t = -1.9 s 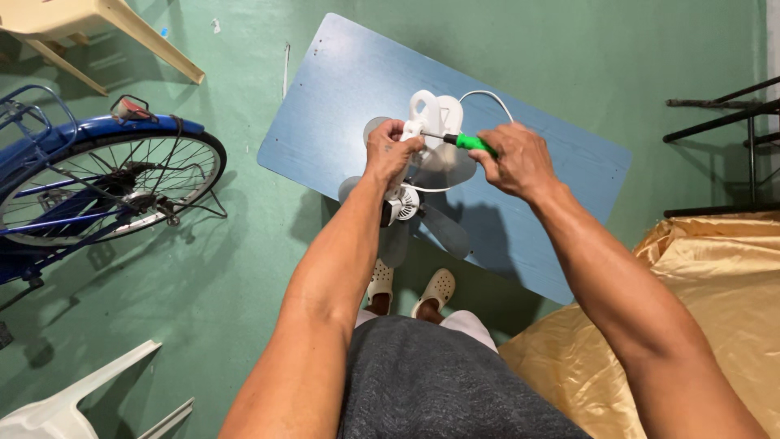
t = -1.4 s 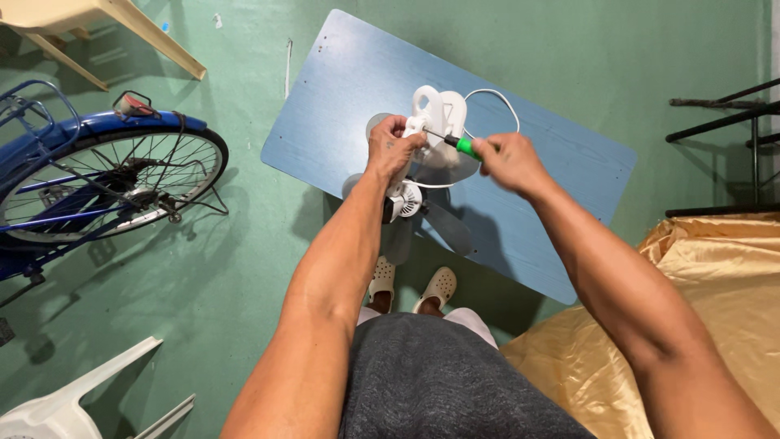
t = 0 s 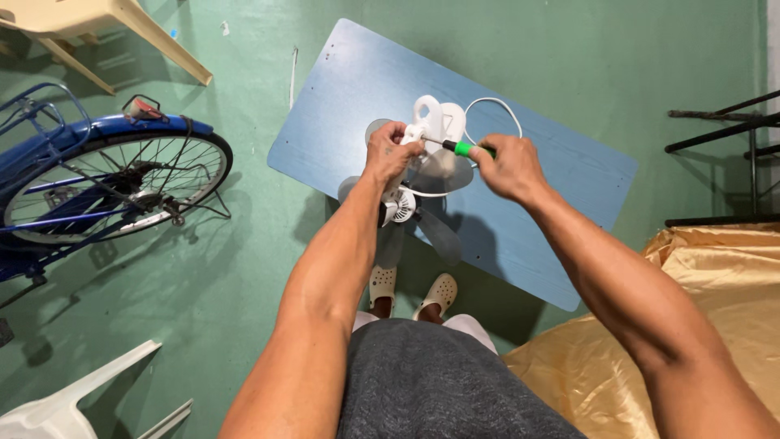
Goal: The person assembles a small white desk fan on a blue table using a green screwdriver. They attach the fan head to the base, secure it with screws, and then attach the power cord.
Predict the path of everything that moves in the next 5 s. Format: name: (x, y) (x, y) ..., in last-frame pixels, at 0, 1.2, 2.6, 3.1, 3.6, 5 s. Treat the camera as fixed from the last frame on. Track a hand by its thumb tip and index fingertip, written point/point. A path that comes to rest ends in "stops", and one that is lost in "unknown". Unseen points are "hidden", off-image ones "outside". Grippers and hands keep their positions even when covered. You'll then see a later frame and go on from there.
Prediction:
small white desk fan with gray blades: (413, 176) (408, 169) (415, 161) (425, 150) (411, 156) (425, 134)
green-handled screwdriver: (461, 148) (453, 149) (513, 129) (526, 138) (502, 203) (485, 222)
left hand: (420, 146)/(414, 136) (421, 140)/(416, 124) (445, 137)/(444, 122) (463, 145)/(462, 128) (449, 160)/(444, 146) (388, 114)/(384, 123)
right hand: (473, 150)/(478, 149) (464, 164)/(463, 154) (478, 144)/(490, 144) (493, 155)/(513, 153) (497, 214)/(504, 219) (490, 113)/(486, 89)

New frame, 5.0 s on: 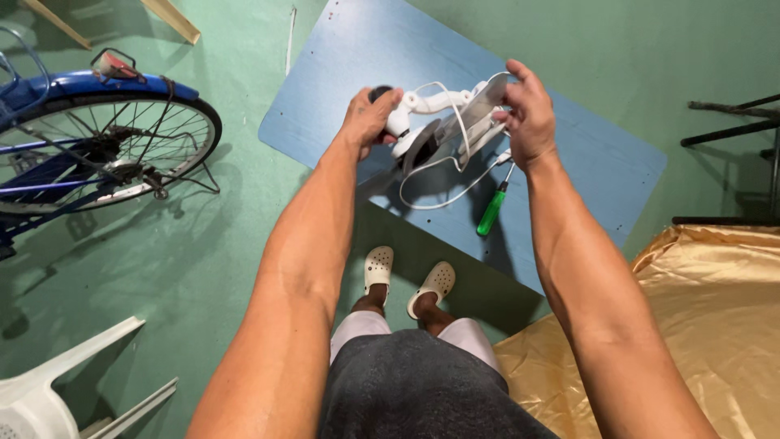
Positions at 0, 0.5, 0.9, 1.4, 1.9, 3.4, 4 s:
small white desk fan with gray blades: (436, 116) (431, 137) (434, 138) (438, 139) (444, 132) (412, 112) (386, 96)
white power cord: (457, 183) (457, 183) (457, 183) (457, 183) (457, 183) (447, 124) (516, 108)
left hand: (398, 92)/(393, 101) (402, 108)/(407, 126) (413, 111)/(416, 109) (420, 142)/(401, 117) (423, 158)/(414, 112) (423, 119)/(383, 77) (390, 99)/(342, 61)
right hand: (508, 96)/(505, 70) (473, 165)/(478, 131) (485, 158)/(493, 146) (476, 152)/(493, 122) (475, 173)/(495, 121) (463, 119)/(458, 112) (530, 100)/(530, 90)

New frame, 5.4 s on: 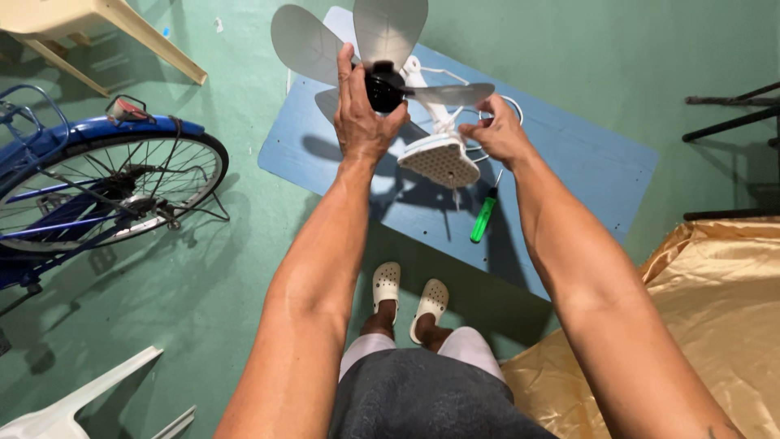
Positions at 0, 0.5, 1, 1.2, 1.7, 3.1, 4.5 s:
small white desk fan with gray blades: (400, 95) (394, 84) (357, 61) (353, 79) (451, 132) (429, 129) (413, 130)
white power cord: (494, 128) (505, 121) (516, 139) (519, 129) (516, 116) (512, 163) (472, 141)
left hand: (402, 102)/(367, 61) (407, 97)/(380, 51) (362, 60)/(311, 22) (352, 81)/(310, 42) (410, 123)/(407, 68) (428, 160)/(424, 112) (428, 68)/(443, 87)
right hand: (464, 127)/(476, 109) (435, 116)/(438, 115) (504, 187)/(508, 185) (521, 171)/(528, 166) (472, 119)/(454, 108) (488, 130)/(488, 131) (456, 170)/(458, 178)

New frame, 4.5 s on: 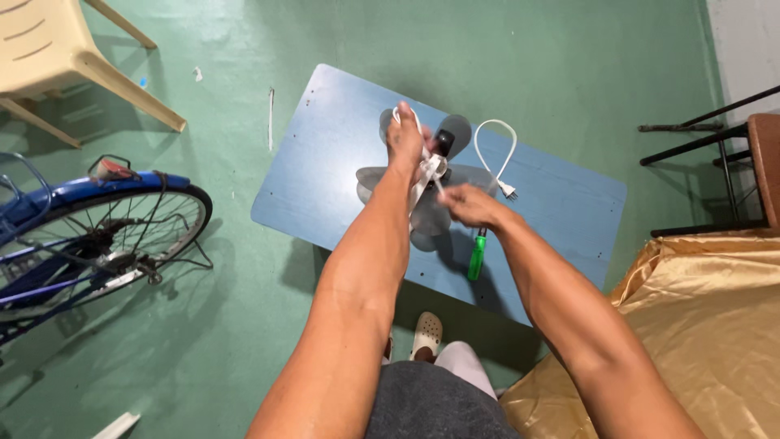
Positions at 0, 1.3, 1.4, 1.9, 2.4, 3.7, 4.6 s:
white power cord: (451, 168) (391, 126) (389, 136) (445, 134) (435, 146) (450, 137) (422, 113)
left hand: (404, 105)/(419, 121) (369, 106)/(399, 114) (383, 103)/(392, 120) (443, 169)/(433, 132) (425, 157)/(419, 154) (431, 147)/(429, 155) (411, 121)/(418, 136)
right hand: (438, 197)/(440, 205) (415, 182)/(425, 195) (429, 198)/(431, 203) (430, 120)/(436, 120) (437, 125)/(447, 135) (466, 173)/(450, 168) (441, 111)/(441, 115)

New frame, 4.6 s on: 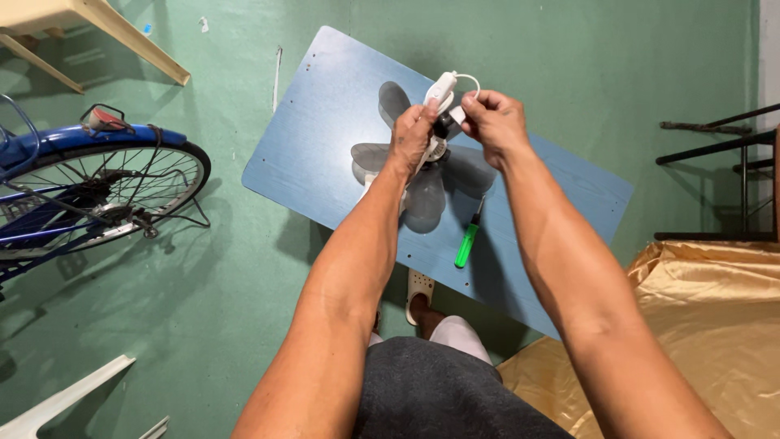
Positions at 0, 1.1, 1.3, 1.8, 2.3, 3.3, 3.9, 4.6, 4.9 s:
small white desk fan with gray blades: (427, 156) (427, 156) (427, 156) (427, 156) (427, 156) (427, 156) (427, 156) (409, 160) (428, 166)
white power cord: (445, 95) (442, 102) (448, 102) (444, 100) (450, 103) (452, 110) (448, 122) (435, 168) (442, 179)
left hand: (433, 102)/(438, 120) (437, 116)/(438, 122) (444, 121)/(440, 120) (439, 113)/(447, 118) (449, 127)/(451, 127) (449, 132)/(455, 123) (436, 133)/(436, 128) (406, 183)/(402, 162) (410, 209)/(401, 175)
right hand: (466, 95)/(465, 99) (460, 108)/(463, 100) (461, 108)/(467, 100) (462, 106)/(460, 92) (468, 103)/(464, 88) (464, 117)/(461, 98) (493, 101)/(495, 93) (445, 189)/(447, 171) (442, 208)/(453, 172)

